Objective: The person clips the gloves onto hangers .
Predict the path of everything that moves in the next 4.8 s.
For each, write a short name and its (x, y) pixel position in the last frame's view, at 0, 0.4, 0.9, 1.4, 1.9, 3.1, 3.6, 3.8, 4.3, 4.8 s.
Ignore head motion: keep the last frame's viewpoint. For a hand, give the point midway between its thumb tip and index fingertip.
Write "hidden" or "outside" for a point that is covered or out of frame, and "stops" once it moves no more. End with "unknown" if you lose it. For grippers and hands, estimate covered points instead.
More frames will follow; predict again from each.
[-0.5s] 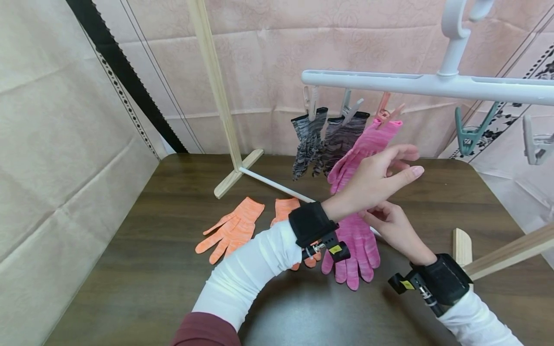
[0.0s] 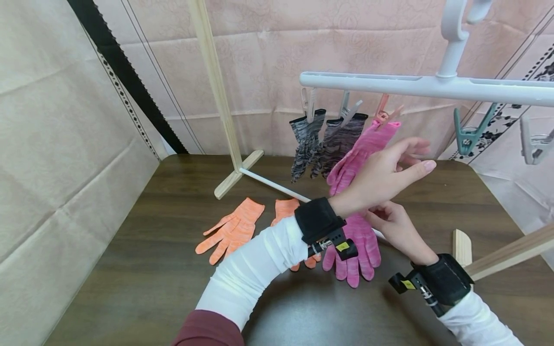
pink knit glove: (358, 244) (356, 255) (353, 255) (351, 254) (352, 254) (352, 253) (354, 251) (355, 249) (376, 227) (379, 221)
white plastic hanger with clips: (446, 87) (446, 87) (446, 87) (449, 86) (448, 87) (449, 88) (435, 87) (430, 86) (423, 85) (417, 83)
left hand: (430, 154) (439, 142) (454, 136) (465, 125) (479, 122) (482, 131) (460, 138) (452, 140) (447, 136) (438, 139)
right hand: (361, 212) (361, 212) (363, 210) (364, 209) (366, 209) (367, 210) (366, 209) (367, 207) (380, 202) (390, 197)

